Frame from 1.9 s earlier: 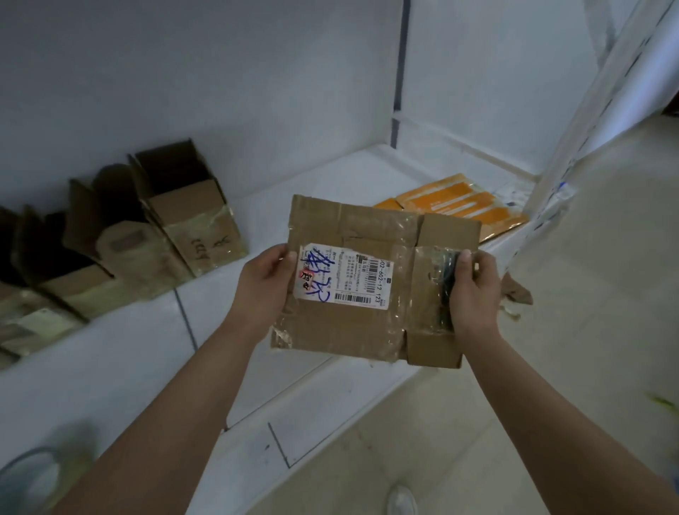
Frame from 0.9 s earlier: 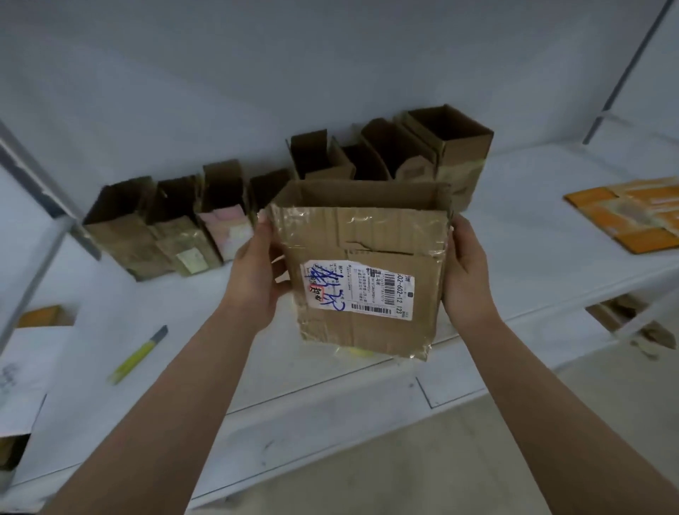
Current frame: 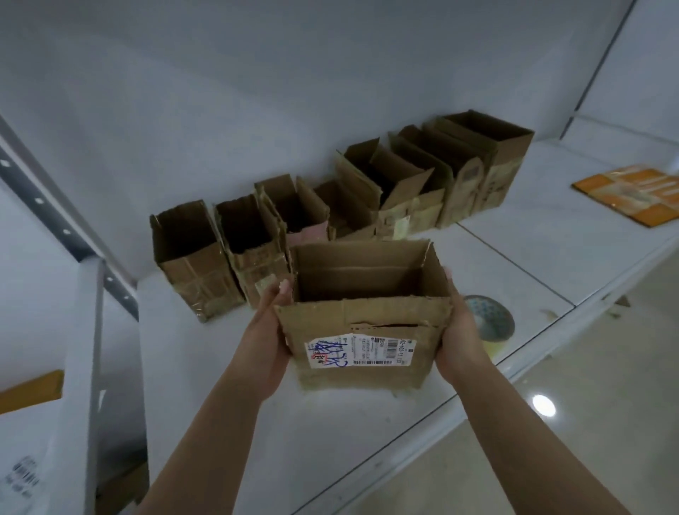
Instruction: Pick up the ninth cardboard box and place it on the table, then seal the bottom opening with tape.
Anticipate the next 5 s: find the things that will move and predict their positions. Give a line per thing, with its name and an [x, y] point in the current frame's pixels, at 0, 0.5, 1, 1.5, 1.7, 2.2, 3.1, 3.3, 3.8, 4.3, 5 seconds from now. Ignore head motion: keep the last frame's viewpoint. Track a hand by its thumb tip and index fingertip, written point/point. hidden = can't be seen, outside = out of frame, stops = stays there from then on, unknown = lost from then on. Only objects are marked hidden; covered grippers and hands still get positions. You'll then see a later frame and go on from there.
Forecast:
brown cardboard box with shipping label: [363, 316] [357, 330] [357, 329] [376, 334] [384, 331] [409, 333] [387, 340] stops
roll of clear packing tape: [489, 324] [489, 324] [489, 324] [489, 324] [476, 323] [508, 290] [416, 259] [402, 269] [388, 263] [399, 268] [429, 279]
left hand: [292, 280]/[307, 274] [286, 279]/[305, 267] [310, 285]/[308, 273] [385, 290]/[372, 250] [407, 329]/[371, 251] [429, 351]/[386, 256] [365, 223]/[374, 213] [347, 239]/[359, 239] [325, 239]/[344, 247] [304, 239]/[326, 253] [263, 261]/[291, 262]
right hand: [439, 269]/[403, 282] [418, 290]/[415, 281] [406, 291]/[403, 274] [455, 289]/[452, 271] [468, 340]/[464, 325] [497, 296]/[505, 299] [397, 217]/[405, 239] [382, 221]/[386, 248] [390, 243]/[381, 254] [374, 239]/[381, 250] [375, 242]/[395, 257]

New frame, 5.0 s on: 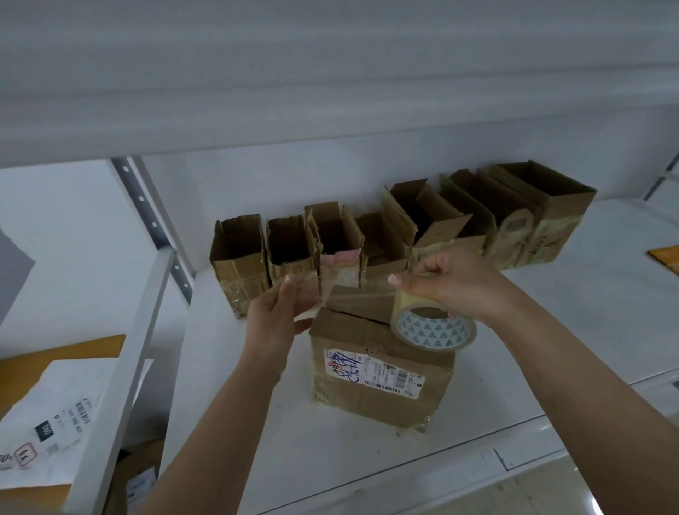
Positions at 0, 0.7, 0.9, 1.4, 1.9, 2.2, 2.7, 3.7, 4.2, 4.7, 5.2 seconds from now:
brown cardboard box with shipping label: [382, 361] [380, 364] [380, 364] [382, 372] [389, 375] [390, 367] [395, 363] [384, 362] [379, 361] [356, 358] [356, 358]
roll of clear packing tape: [433, 319] [418, 325] [417, 326] [419, 329] [411, 325] [463, 342] [523, 366] [510, 382] [474, 392] [452, 402] [456, 402]
yellow utility knife: hidden hidden hidden hidden hidden hidden hidden [259, 405] [259, 405] [263, 385] [293, 318]
left hand: [289, 274]/[313, 280] [312, 338]/[336, 339] [310, 336]/[337, 334] [367, 305]/[358, 269] [386, 373]/[365, 281] [385, 368]/[364, 282] [391, 374]/[369, 279] [402, 367]/[408, 320] [404, 369]/[412, 319] [243, 394]/[240, 384] [289, 317]/[292, 320]
right hand: [386, 275]/[406, 292] [375, 277]/[406, 294] [375, 277]/[407, 294] [371, 275]/[401, 297] [416, 283]/[403, 304] [417, 279]/[442, 305] [444, 310]/[487, 320] [452, 339]/[472, 354] [435, 340]/[452, 363] [419, 344]/[434, 365] [419, 345]/[433, 366]

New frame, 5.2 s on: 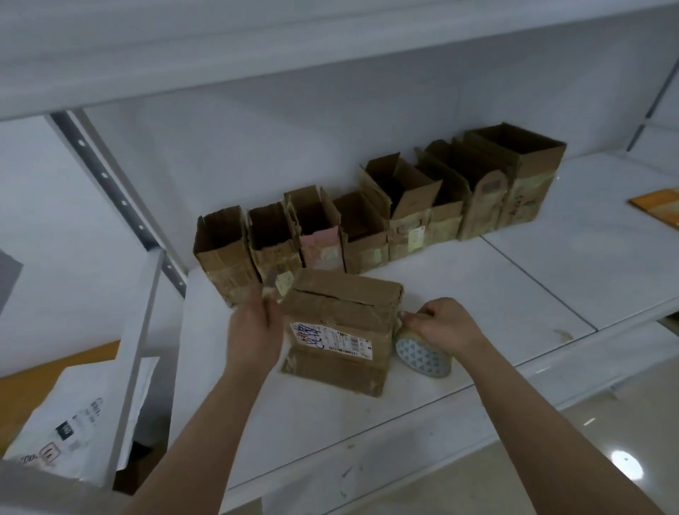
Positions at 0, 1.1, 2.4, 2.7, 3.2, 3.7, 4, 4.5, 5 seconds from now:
brown cardboard box with shipping label: [342, 329] [347, 336] [351, 326] stops
roll of clear packing tape: [423, 351] [461, 358] [462, 354] [451, 355] [462, 329] [460, 354] [437, 376] [426, 382] [427, 385]
yellow utility knife: [269, 293] [411, 309] [373, 332] [377, 289] [309, 283] [275, 327] [302, 359] [304, 366] [399, 307]
left hand: [270, 296]/[274, 298] [412, 300]/[398, 315] [371, 372]/[392, 309] [421, 289]/[413, 305] [336, 277]/[330, 302] [293, 319]/[298, 343] [318, 346]/[317, 380] [322, 353]/[324, 381] [401, 300]/[395, 332]
right hand: [399, 310]/[415, 329] [435, 316]/[443, 323] [444, 301]/[450, 313] [420, 299]/[429, 311] [437, 284]/[427, 275] [415, 316]/[429, 317] [395, 343]/[410, 342] [391, 341]/[402, 346] [396, 340]/[405, 347]

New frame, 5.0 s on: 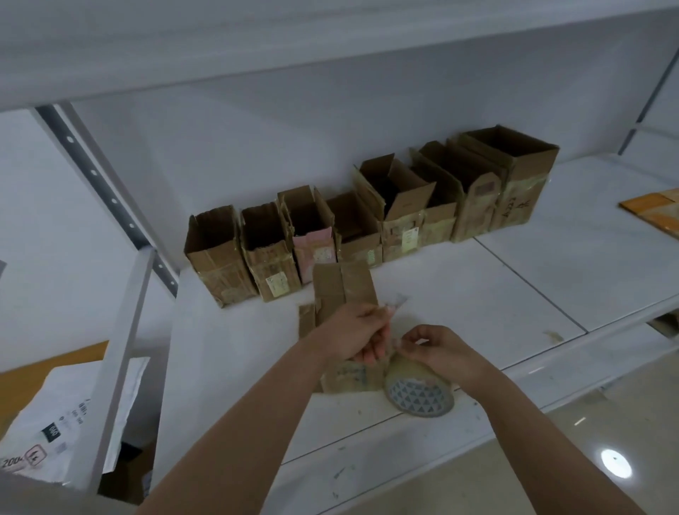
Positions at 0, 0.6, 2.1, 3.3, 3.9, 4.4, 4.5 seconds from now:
brown cardboard box with shipping label: [345, 319] [347, 330] [353, 313] [379, 335] [349, 327] stops
roll of clear packing tape: [418, 387] [453, 383] [477, 396] [492, 369] [457, 369] [440, 361] [434, 363]
yellow utility knife: [390, 309] [386, 305] [387, 298] [387, 340] [391, 308] [353, 312] [341, 313]
left hand: [393, 302]/[386, 334] [385, 300]/[382, 333] [389, 329]/[368, 305] [387, 353]/[409, 311] [447, 304]/[411, 334] [382, 315]/[386, 332] [371, 318]/[375, 341]
right hand: [388, 342]/[397, 349] [406, 357]/[410, 338] [450, 340]/[458, 354] [475, 312]/[478, 325] [428, 311]/[431, 321] [436, 315]/[423, 298] [433, 322]/[413, 301]

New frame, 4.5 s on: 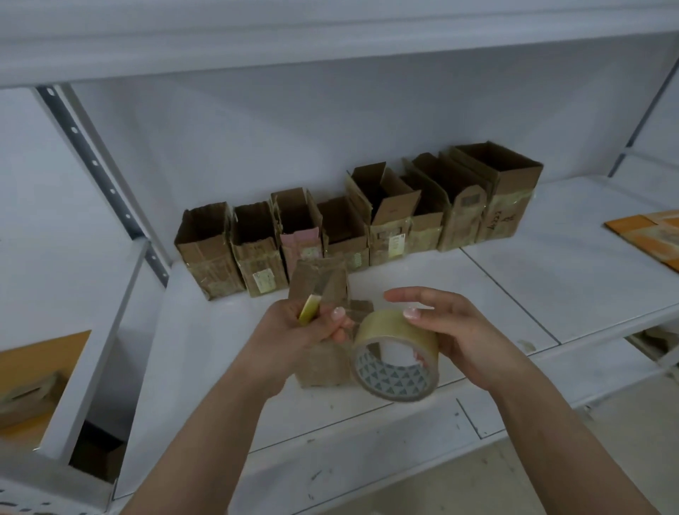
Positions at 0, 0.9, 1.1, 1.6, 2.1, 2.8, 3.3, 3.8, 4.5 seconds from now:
roll of clear packing tape: [396, 356] [419, 359] [414, 360] [403, 379] [399, 376] [398, 375] [392, 378] [392, 374] [450, 382]
yellow utility knife: [312, 305] [224, 327] [225, 326] [265, 354] [266, 360] [282, 367] [264, 305] [349, 295] [360, 286]
left hand: [340, 311]/[342, 333] [240, 322]/[253, 336] [240, 321]/[251, 337] [287, 349]/[292, 373] [292, 352]/[291, 375] [295, 366]/[299, 381] [290, 295]/[280, 307] [365, 298]/[356, 307] [359, 285]/[353, 304]
right hand: [396, 317]/[382, 297] [375, 313]/[396, 312] [371, 315]/[393, 316] [361, 337]/[383, 338] [360, 334]/[379, 331] [365, 331]/[380, 335] [362, 331]/[377, 337] [393, 353]/[384, 346] [404, 345]/[415, 344]

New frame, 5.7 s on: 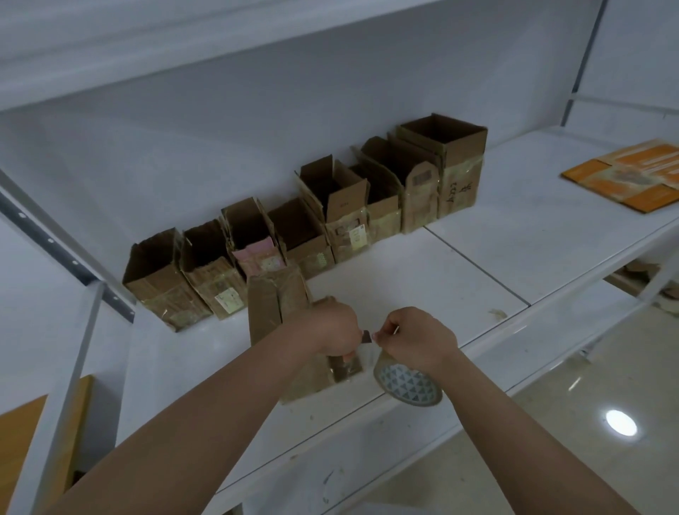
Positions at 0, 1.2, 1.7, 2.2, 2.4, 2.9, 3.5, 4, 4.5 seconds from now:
brown cardboard box with shipping label: [297, 331] [297, 331] [297, 331] [297, 331] [297, 331] [297, 331] [264, 309] [262, 290] [258, 322]
roll of clear packing tape: [407, 379] [413, 356] [378, 332] [371, 295] [375, 310] [372, 323] stops
yellow utility knife: [362, 338] [345, 287] [334, 299] [250, 311] [185, 349] [180, 378] [173, 422] [173, 422] hidden
left hand: [350, 336]/[341, 355] [366, 273]/[362, 301] [372, 297]/[372, 314] [287, 295]/[297, 303] [197, 350]/[199, 338] [231, 368]/[230, 356] [254, 333]/[239, 310] [240, 296]/[219, 272] [185, 270]/[208, 230]
right hand: [376, 329]/[383, 341] [390, 299]/[394, 314] [374, 277]/[376, 285] [384, 263]/[386, 264] [385, 289]/[384, 288] [347, 312]/[346, 309] [271, 333]/[281, 297] [257, 295]/[279, 263] [265, 279]/[275, 277]

